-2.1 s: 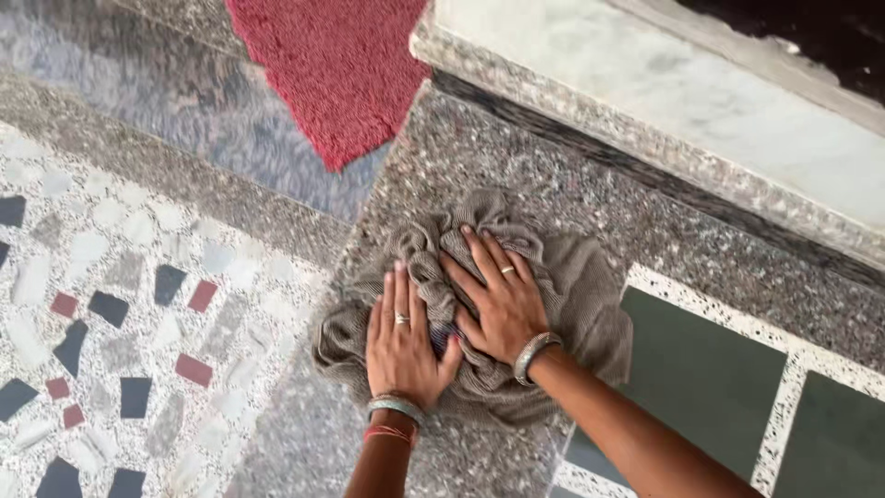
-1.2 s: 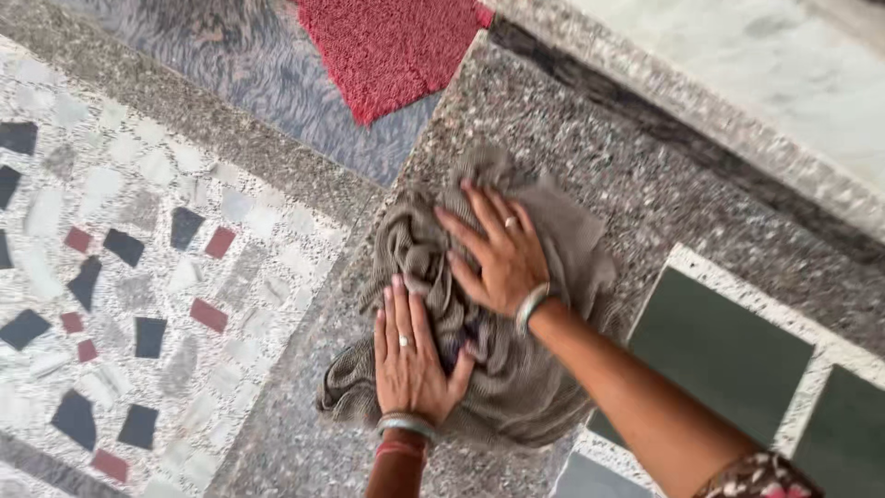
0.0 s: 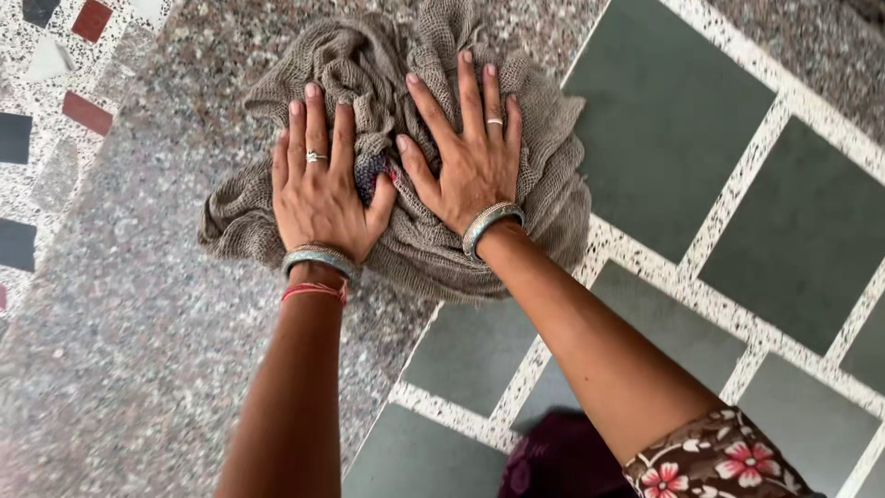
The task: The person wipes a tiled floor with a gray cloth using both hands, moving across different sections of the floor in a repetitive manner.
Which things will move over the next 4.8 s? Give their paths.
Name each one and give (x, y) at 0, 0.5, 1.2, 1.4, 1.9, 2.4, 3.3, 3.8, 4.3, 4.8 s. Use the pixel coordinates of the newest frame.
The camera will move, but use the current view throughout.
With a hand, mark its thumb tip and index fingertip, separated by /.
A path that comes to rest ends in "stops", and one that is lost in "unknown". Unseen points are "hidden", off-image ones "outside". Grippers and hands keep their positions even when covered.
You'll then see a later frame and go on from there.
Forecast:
gray knitted cloth: (408, 159) (362, 255) (274, 263) (285, 293) (321, 268) (377, 307) (484, 295) (565, 390) (612, 491) (690, 470)
left hand: (385, 179)/(337, 107) (338, 258)/(294, 180) (240, 258)/(169, 193) (258, 298)/(187, 236) (278, 255)/(208, 193) (351, 294)/(324, 214) (472, 273)/(445, 201) (563, 400)/(558, 326) outside/(616, 422) (683, 489)/(697, 422)
right hand: (403, 151)/(414, 86) (350, 222)/(351, 157) (266, 203)/(249, 141) (278, 258)/(261, 204) (293, 223)/(290, 178) (369, 272)/(375, 224) (500, 257)/(509, 215) (596, 367)/(610, 329) (638, 488)/(659, 447) (707, 479)/(736, 447)

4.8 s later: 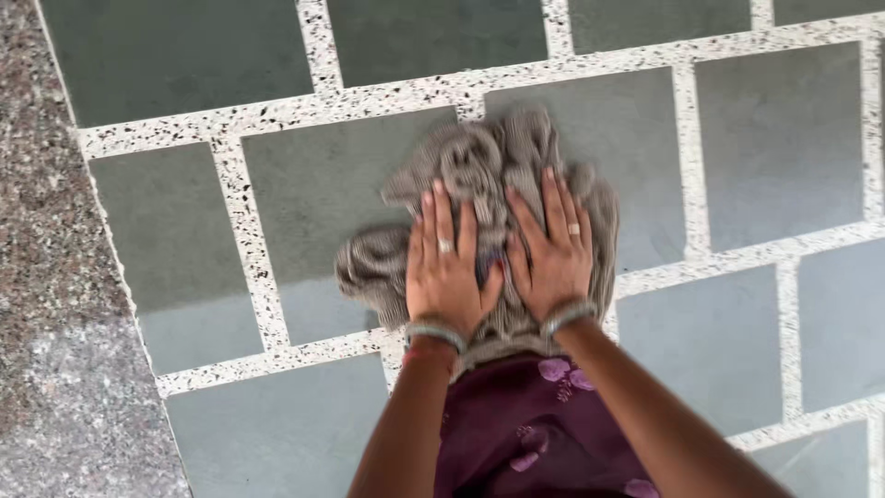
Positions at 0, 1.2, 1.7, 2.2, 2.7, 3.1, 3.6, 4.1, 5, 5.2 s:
gray knitted cloth: (491, 242) (563, 199) (563, 196) (560, 194) (548, 244) (507, 343) (448, 463) (335, 494) outside outside
left hand: (498, 262)/(462, 196) (541, 194)/(527, 128) (546, 196)/(528, 135) (548, 188)/(532, 121) (538, 261)/(504, 201) (490, 337)/(458, 272) (427, 472)/(377, 417) outside/(246, 476) outside outside
right hand: (515, 238)/(515, 191) (579, 164)/(584, 118) (581, 166)/(582, 123) (584, 158)/(584, 116) (558, 235)/(568, 190) (509, 312)/(508, 262) (429, 452)/(414, 402) (321, 490)/(293, 445) outside (128, 495)/(52, 483)

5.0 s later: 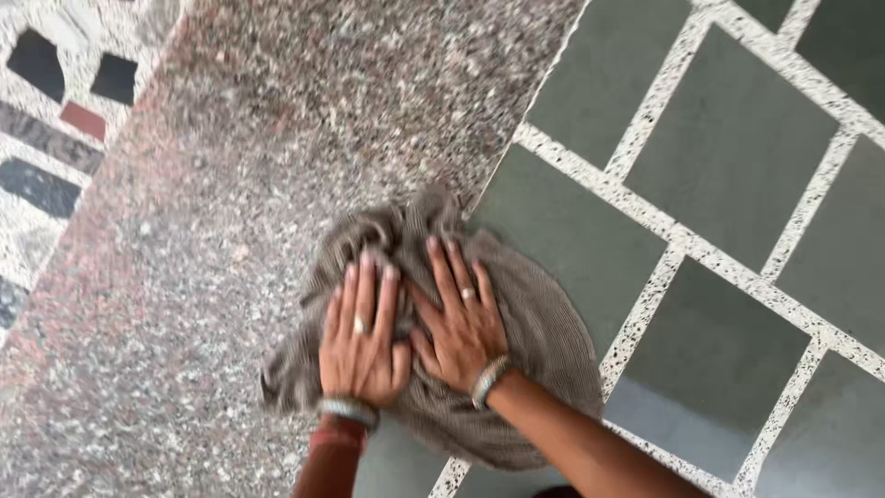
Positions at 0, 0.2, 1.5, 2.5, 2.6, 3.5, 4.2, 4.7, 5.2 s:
gray knitted cloth: (436, 335) (372, 227) (284, 305) (288, 305) (278, 354) (197, 491) outside outside outside
left hand: (402, 336)/(384, 263) (338, 213)/(307, 136) (276, 344)/(231, 285) (271, 336)/(222, 278) (265, 376)/(217, 316) outside/(139, 449) outside outside outside
right hand: (409, 327)/(405, 268) (366, 201)/(353, 137) (290, 315)/(256, 262) (291, 301)/(260, 249) (282, 345)/(264, 293) (196, 491)/(172, 436) outside outside outside

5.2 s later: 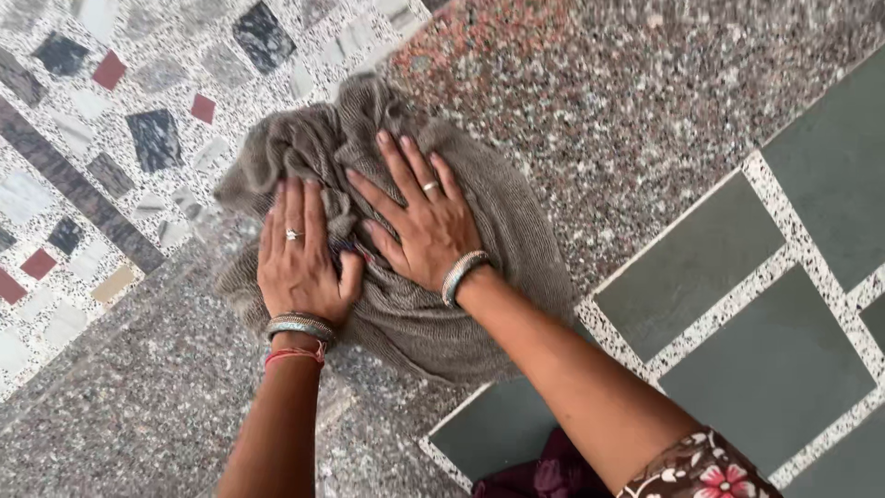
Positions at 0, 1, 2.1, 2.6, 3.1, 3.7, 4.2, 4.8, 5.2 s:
gray knitted cloth: (394, 235) (620, 400) (804, 378) (843, 405) (850, 408) (850, 409) (847, 408) (840, 394) outside
left hand: (347, 256)/(304, 189) (613, 413)/(602, 339) (800, 392)/(827, 328) (837, 401)/(863, 352) (818, 400)/(843, 352) (817, 409)/(834, 361) (826, 405)/(849, 358) (845, 396)/(873, 333) outside/(803, 495)
right hand: (376, 227)/(360, 175) (641, 391)/(639, 351) (829, 372)/(866, 339) (873, 390)/outside outside outside (882, 396)/outside (872, 384)/outside outside

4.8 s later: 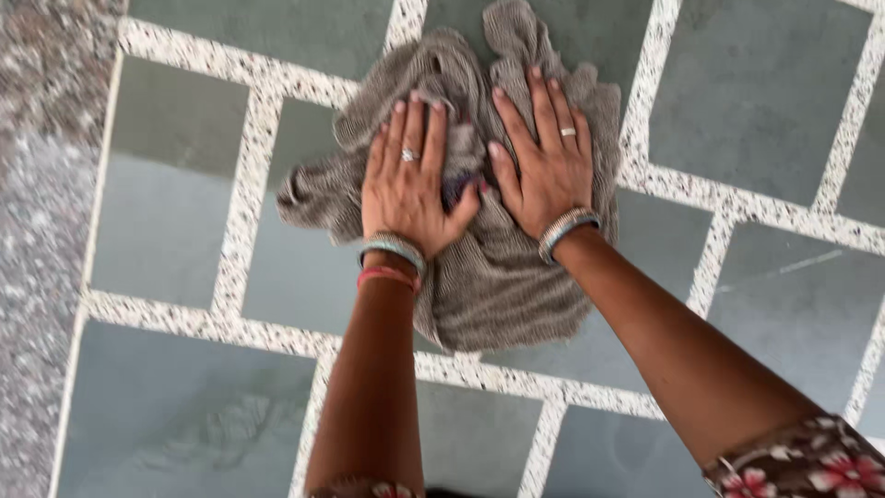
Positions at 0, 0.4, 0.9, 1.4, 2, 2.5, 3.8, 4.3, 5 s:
gray knitted cloth: (470, 183) (535, 389) (605, 307) (653, 198) (681, 114) (726, 189) (820, 190) (844, 169) (869, 230)
left hand: (470, 182)/(430, 100) (541, 385)/(517, 309) (612, 319)/(579, 248) (670, 195)/(641, 121) (686, 77)/outside (731, 159)/(729, 78) (826, 192)/(843, 107) (852, 159)/(882, 75) (874, 223)/outside
right hand: (496, 148)/(501, 93) (547, 362)/(548, 305) (627, 299)/(645, 246) (685, 170)/(712, 121) (724, 46)/outside (755, 133)/(788, 76) (879, 160)/outside outside outside

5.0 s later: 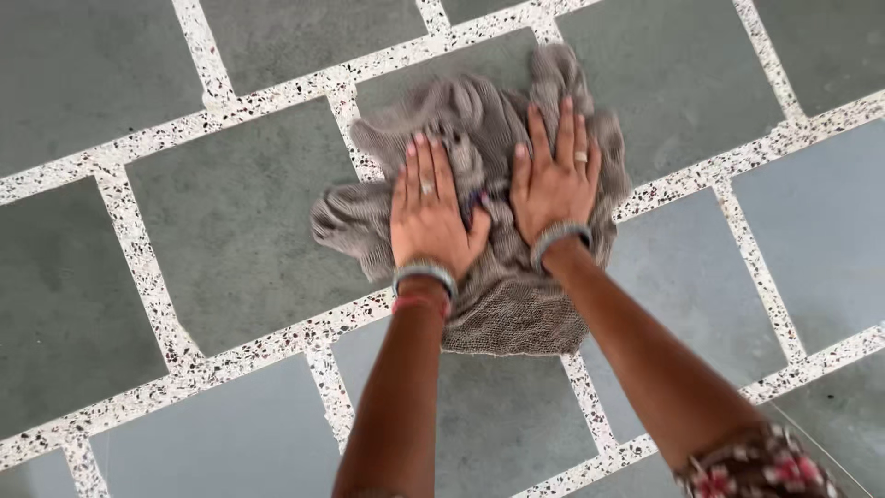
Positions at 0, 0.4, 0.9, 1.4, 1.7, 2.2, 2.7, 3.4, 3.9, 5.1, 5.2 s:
gray knitted cloth: (481, 208) (540, 292) (506, 392) (502, 380) (479, 452) (477, 485) outside outside outside outside (675, 488)
left hand: (479, 201)/(429, 132) (530, 275)/(498, 201) (493, 391)/(470, 313) (492, 378)/(466, 308) (477, 471)/(437, 410) (463, 469)/(418, 413) outside outside/(543, 468) outside/(644, 496) outside/(656, 473) (659, 475)/(654, 409)
right hand: (522, 145)/(535, 104) (561, 209)/(574, 167) (513, 343)/(530, 290) (510, 338)/(529, 288) (492, 438)/(499, 392) (479, 438)/(482, 391) outside (616, 480)/(634, 434) outside/(702, 476) outside/(690, 459) (689, 451)/(699, 396)

